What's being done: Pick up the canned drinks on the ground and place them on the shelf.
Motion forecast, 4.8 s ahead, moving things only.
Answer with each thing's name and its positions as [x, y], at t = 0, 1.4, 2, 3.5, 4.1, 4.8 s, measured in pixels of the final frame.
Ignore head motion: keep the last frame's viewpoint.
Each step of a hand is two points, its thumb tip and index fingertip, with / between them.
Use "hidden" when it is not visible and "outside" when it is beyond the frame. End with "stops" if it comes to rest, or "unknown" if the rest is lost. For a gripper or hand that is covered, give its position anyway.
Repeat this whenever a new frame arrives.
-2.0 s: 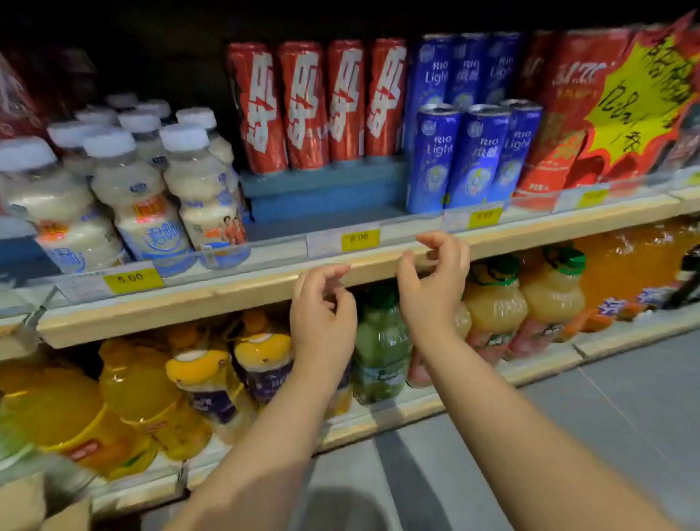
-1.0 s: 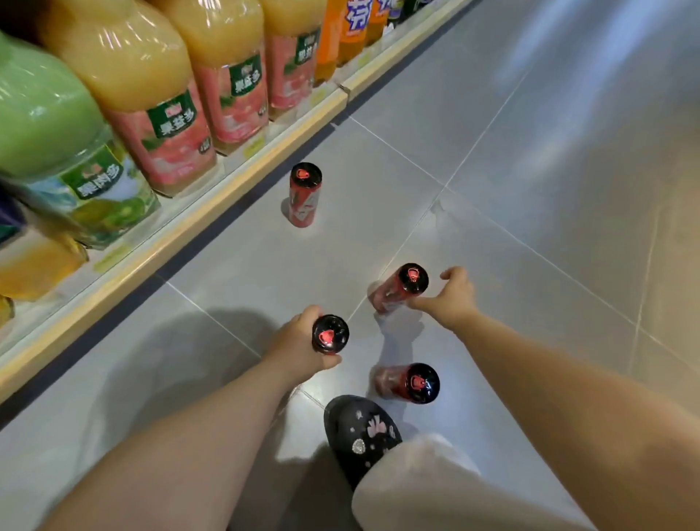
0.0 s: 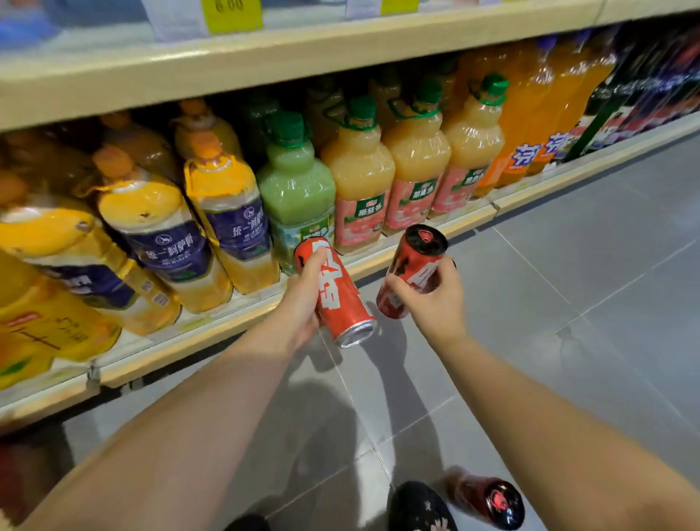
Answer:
red drink can: [334, 293] outside outside outside stops
red drink can: [411, 270] outside outside outside outside outside
left hand: [329, 250]/[331, 270] outside outside outside outside [363, 280]/[364, 263]
right hand: [387, 276]/[412, 255] outside outside outside outside [387, 245]/[407, 242]

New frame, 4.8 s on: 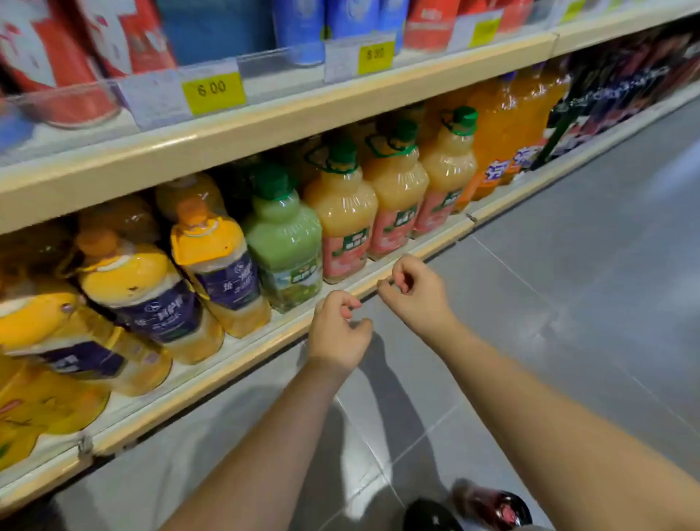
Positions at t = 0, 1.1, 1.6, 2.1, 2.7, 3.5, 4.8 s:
red drink can: hidden [430, 291] [431, 302] [391, 335] [329, 212] outside outside
red drink can: [492, 507] [502, 482] [455, 376] [451, 358] [435, 212] hidden outside
left hand: [361, 322]/[360, 305] [444, 328]/[441, 286] [436, 312]/[431, 284] [394, 307]/[380, 300] [337, 171]/[320, 143] outside outside
right hand: [382, 287]/[401, 286] [488, 480]/[490, 458] [441, 376]/[451, 367] [439, 343]/[460, 325] [395, 179]/[422, 151] outside outside

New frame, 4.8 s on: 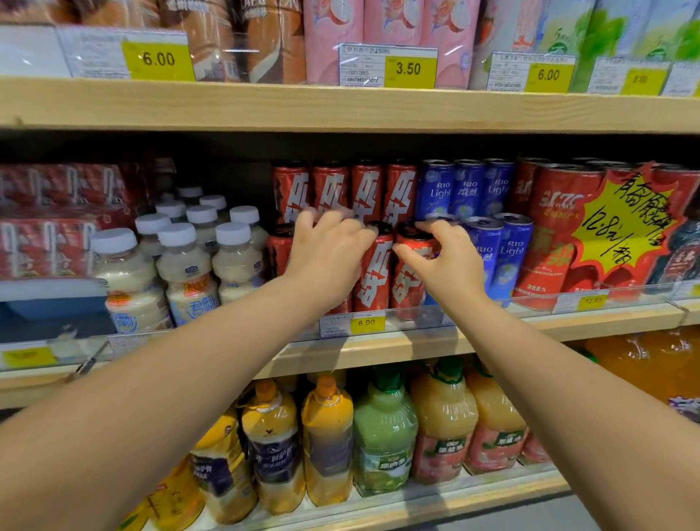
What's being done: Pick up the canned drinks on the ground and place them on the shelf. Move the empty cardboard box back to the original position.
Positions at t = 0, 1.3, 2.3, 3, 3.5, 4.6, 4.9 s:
left hand: [359, 252]/[375, 221] [267, 439]/[285, 418] outside outside outside unknown
right hand: [396, 242]/[416, 222] [305, 355]/[318, 349] outside outside outside unknown

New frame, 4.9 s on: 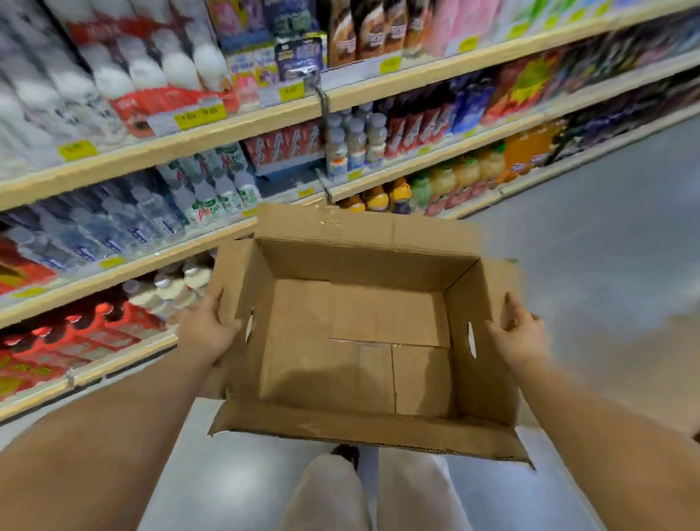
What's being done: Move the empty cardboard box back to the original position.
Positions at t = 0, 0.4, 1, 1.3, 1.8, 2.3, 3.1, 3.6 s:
open empty cardboard box: [363, 334] [509, 431] outside outside outside outside hidden outside
left hand: [242, 319]/[223, 284] [401, 339]/[396, 289] outside outside outside outside outside outside
right hand: [487, 319]/[509, 295] outside outside outside unknown

